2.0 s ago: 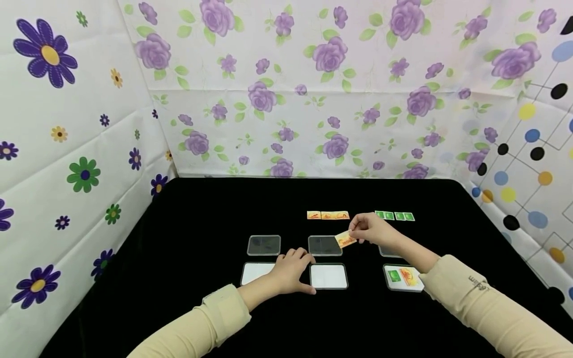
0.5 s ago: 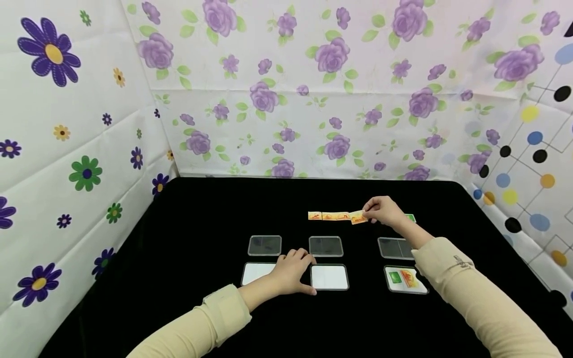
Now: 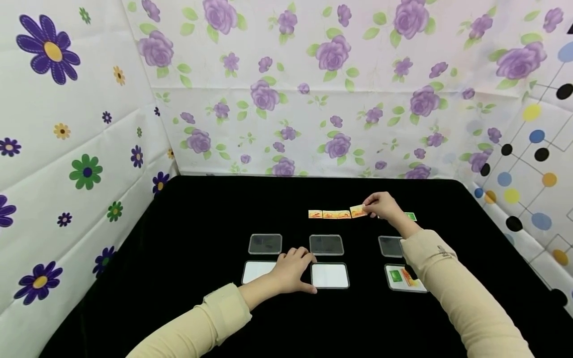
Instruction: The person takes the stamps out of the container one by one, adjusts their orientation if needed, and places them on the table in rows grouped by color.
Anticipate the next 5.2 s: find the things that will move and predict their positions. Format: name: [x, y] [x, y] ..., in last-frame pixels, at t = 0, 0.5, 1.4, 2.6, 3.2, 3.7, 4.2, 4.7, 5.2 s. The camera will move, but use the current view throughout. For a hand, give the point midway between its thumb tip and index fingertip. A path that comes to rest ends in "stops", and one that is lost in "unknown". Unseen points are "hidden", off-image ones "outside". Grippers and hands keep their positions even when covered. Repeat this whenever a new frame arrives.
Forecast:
right hand: [358, 208] [356, 206] [359, 209] [359, 211] [358, 212] [362, 210] [364, 210] [362, 211] [368, 214]

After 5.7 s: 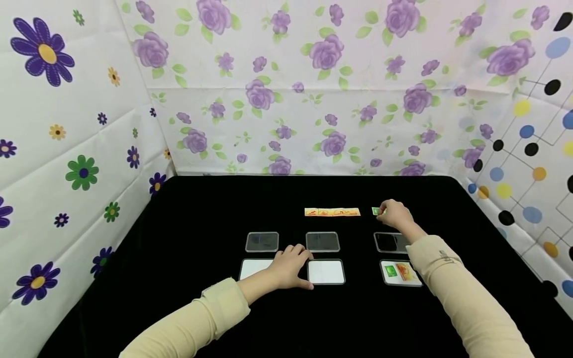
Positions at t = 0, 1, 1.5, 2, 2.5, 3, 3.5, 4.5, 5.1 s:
left hand: [309, 270] [317, 269] [334, 267] [361, 265] [378, 262] [383, 262] [384, 264] [382, 263] [381, 260]
right hand: [373, 215] [391, 230] [397, 239] [396, 251] [402, 263] [403, 268] stops

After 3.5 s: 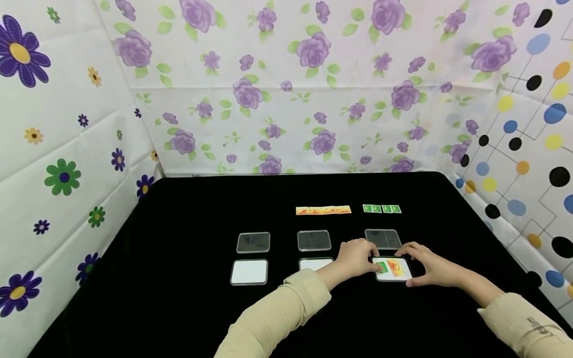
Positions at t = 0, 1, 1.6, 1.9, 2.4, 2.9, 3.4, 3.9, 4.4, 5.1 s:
green stamp: [381, 266] [379, 263] [378, 261] [379, 259] [377, 253] [376, 251] [370, 242] [362, 224] [361, 210] [361, 205]
left hand: [374, 261] [373, 260] [372, 257] [372, 253] [370, 248] [369, 246] [364, 235] [357, 219] [356, 204] [352, 200]

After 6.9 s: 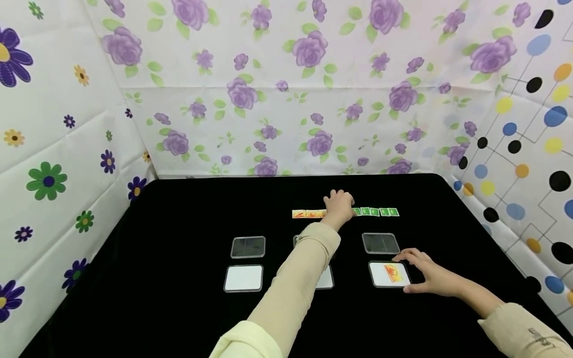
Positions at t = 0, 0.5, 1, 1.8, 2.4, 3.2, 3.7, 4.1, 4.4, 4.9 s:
left hand: [351, 207] [350, 214] [347, 219] [367, 239] [383, 263] [389, 274] [388, 271] [387, 273] [388, 268] [386, 263]

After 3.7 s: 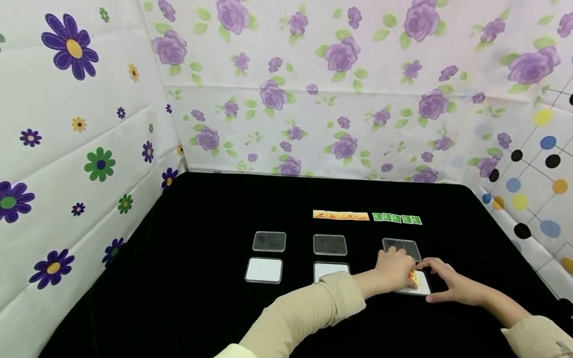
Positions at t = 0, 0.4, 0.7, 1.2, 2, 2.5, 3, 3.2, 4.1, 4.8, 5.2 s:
orange stamp: [414, 279] [414, 280] [416, 279] [411, 279] [402, 276] [395, 273] [373, 259] [363, 253] [301, 221] [302, 213] [303, 211]
left hand: [409, 278] [408, 279] [409, 275] [408, 269] [397, 265] [386, 265] [365, 252] [354, 246] [295, 216] [296, 208] [296, 206]

